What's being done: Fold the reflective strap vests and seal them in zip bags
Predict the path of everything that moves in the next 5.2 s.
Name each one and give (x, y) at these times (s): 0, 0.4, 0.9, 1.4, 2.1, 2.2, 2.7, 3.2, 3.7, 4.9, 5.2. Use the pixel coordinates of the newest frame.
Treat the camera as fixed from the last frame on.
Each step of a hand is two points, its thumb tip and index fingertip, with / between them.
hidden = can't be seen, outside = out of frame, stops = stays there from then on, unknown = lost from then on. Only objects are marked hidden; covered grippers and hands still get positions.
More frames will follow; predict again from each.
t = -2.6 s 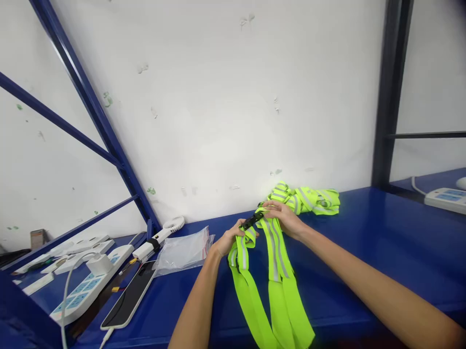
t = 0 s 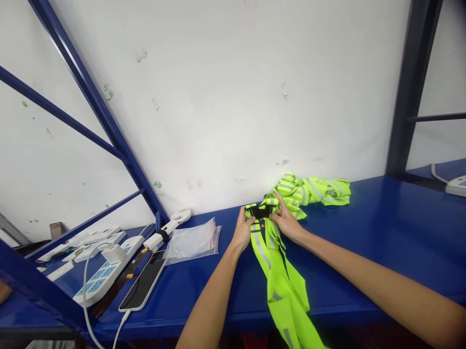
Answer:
neon reflective strap vest: (277, 267) (273, 271) (271, 273) (278, 271) (277, 264) (271, 261) (259, 251) (259, 237) (261, 240) (260, 221) (260, 221)
left hand: (257, 217)/(252, 206) (255, 214)/(249, 206) (251, 213)/(248, 207) (248, 208)/(265, 215) (255, 224)/(252, 213) (254, 222)/(252, 213) (244, 219)/(244, 210) (250, 211)/(267, 219) (254, 216)/(261, 214) (253, 217)/(260, 212) (249, 209)/(265, 215)
right hand: (269, 216)/(266, 198) (268, 205)/(261, 203) (265, 216)/(261, 204) (271, 219)/(266, 200) (267, 215)/(265, 203) (267, 211)/(264, 206) (267, 222)/(265, 205) (269, 220)/(261, 210) (271, 216)/(266, 224) (268, 220)/(266, 210) (274, 223)/(262, 213)

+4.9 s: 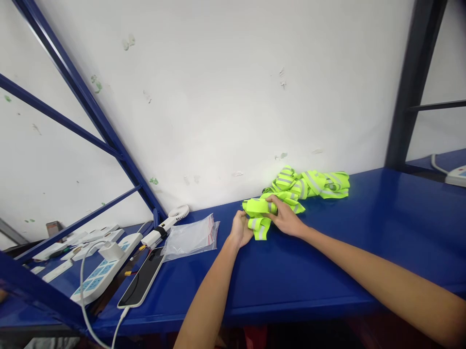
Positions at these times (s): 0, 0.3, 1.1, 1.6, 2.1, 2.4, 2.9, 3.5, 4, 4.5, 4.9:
neon reflective strap vest: (258, 215) (257, 216) (260, 211) (265, 205) (254, 213) (252, 213) (255, 217) (256, 221) (260, 225) (262, 218) (260, 221)
clear zip bag: (189, 237) (189, 237) (189, 237) (189, 237) (193, 234) (215, 222) (219, 219) (230, 217) stops
left hand: (250, 211)/(258, 206) (246, 204)/(263, 209) (260, 222)/(248, 195) (236, 219)/(236, 200) (216, 229)/(210, 216) (238, 231)/(234, 212) (242, 227)/(237, 211) (239, 227)/(240, 207) (245, 233)/(248, 218) (249, 235)/(249, 213) (249, 236)/(239, 208)
right hand: (266, 214)/(263, 204) (271, 217)/(259, 207) (262, 215)/(258, 206) (265, 208)/(265, 191) (256, 220)/(251, 202) (255, 220)/(251, 203) (255, 216)/(257, 207) (258, 217)/(259, 208) (261, 220)/(258, 217) (262, 215)/(259, 209) (261, 219)/(260, 209)

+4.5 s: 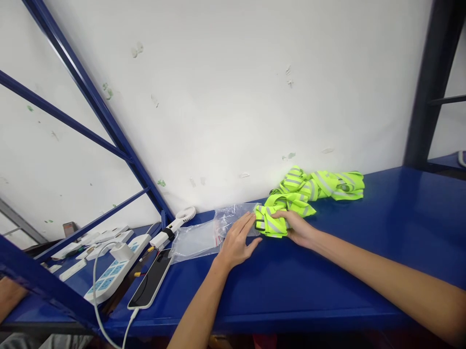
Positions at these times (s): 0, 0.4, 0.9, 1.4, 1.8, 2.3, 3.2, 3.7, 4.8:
left hand: (257, 238)/(257, 216) (258, 239)/(247, 210) (256, 234)/(252, 212) (256, 233)/(253, 211) (258, 237)/(252, 210) (261, 238)/(255, 212) (266, 233)/(262, 208) (267, 235)/(265, 208) (261, 231)/(262, 211)
right hand: (271, 217)/(268, 211) (270, 221)/(269, 211) (270, 214)/(270, 206) (270, 214)/(272, 207) (269, 219)/(269, 210) (270, 217)/(271, 210) (267, 213)/(269, 206) (269, 218)/(268, 203) (274, 227)/(261, 218)

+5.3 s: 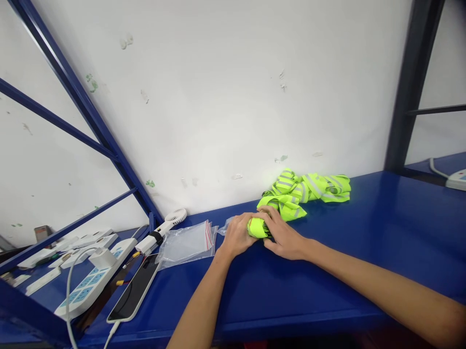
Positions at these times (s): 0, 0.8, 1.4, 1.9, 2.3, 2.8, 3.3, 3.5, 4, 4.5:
neon reflective strap vest: (258, 228) (255, 229) (239, 226) (254, 228) (252, 236) (247, 239) stops
clear zip bag: (233, 228) (236, 228) (240, 229) (254, 228) (255, 231) (250, 234) stops
left hand: (260, 235)/(260, 218) (264, 234)/(264, 221) (265, 235)/(272, 230) (263, 229)/(264, 212) (255, 215)/(252, 209) (256, 211)/(250, 208) (252, 209)/(256, 214) stops
right hand: (267, 237)/(251, 216) (260, 231)/(258, 234) (262, 234)/(259, 246) (265, 213)/(253, 221) (264, 211)/(259, 212) (261, 217)/(266, 220) (263, 221)/(267, 223) (264, 224)/(266, 223) (263, 226)/(260, 225) (261, 224)/(267, 231)

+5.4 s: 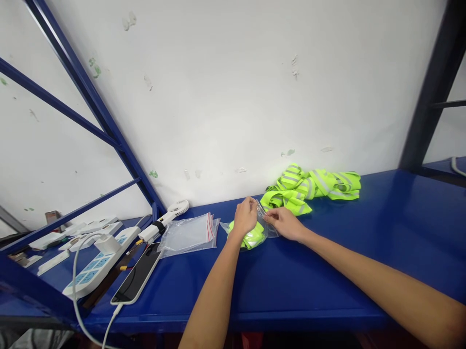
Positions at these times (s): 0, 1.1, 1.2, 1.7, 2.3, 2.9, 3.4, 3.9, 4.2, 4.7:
neon reflective strap vest: (250, 236) (252, 236) (252, 235) (249, 229) (250, 230) (251, 218) (210, 203) stops
clear zip bag: (253, 230) (257, 232) (256, 229) (250, 223) (251, 225) (251, 210) (212, 201) (214, 205) stops
neon reflective strap vest: (286, 201) (286, 201) (286, 201) (286, 201) (286, 201) (286, 201) (286, 201) (279, 199) (271, 201) (271, 196)
left hand: (255, 204)/(258, 206) (260, 204)/(259, 210) (258, 202)/(257, 209) (246, 196)/(248, 204) (249, 197)/(251, 204) (240, 198)/(242, 192) (205, 210)/(206, 212) (220, 213)/(222, 210) (228, 211)/(233, 209) (271, 208)/(268, 196)
right hand: (264, 218)/(269, 226) (261, 211)/(265, 216) (261, 212)/(265, 217) (266, 214)/(270, 220) (264, 212)/(271, 220) (257, 203)/(261, 209) (224, 193)/(223, 198) (279, 199)/(274, 191) (276, 212)/(264, 209) (289, 206)/(273, 190)

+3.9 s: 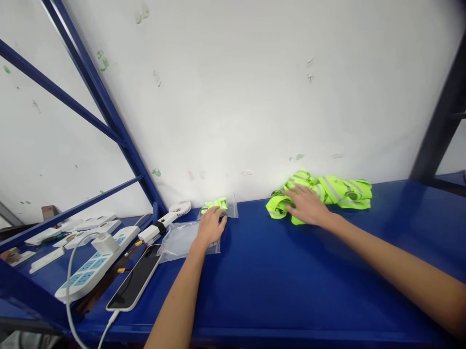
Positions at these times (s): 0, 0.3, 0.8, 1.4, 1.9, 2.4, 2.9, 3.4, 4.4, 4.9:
neon reflective strap vest: (287, 205) (279, 207) (280, 200) (265, 212) (266, 218) (266, 219) (269, 221) (274, 227) (277, 237) (287, 228)
left hand: (224, 216)/(226, 213) (234, 215)/(239, 212) (278, 213)/(275, 200) (249, 205)/(257, 208) (248, 206)/(248, 208) (244, 207)/(236, 197) (254, 212)/(258, 211) (249, 202)/(259, 205) (260, 210)/(252, 190) (274, 220)/(260, 193)
right hand: (287, 205)/(282, 196) (284, 218)/(270, 214) (297, 212)/(281, 195) (293, 210)/(280, 189) (282, 225)/(272, 196) (283, 210)/(272, 203) (278, 224)/(269, 206) (287, 211)/(275, 211) (276, 222)/(269, 211) (287, 198)/(284, 190)

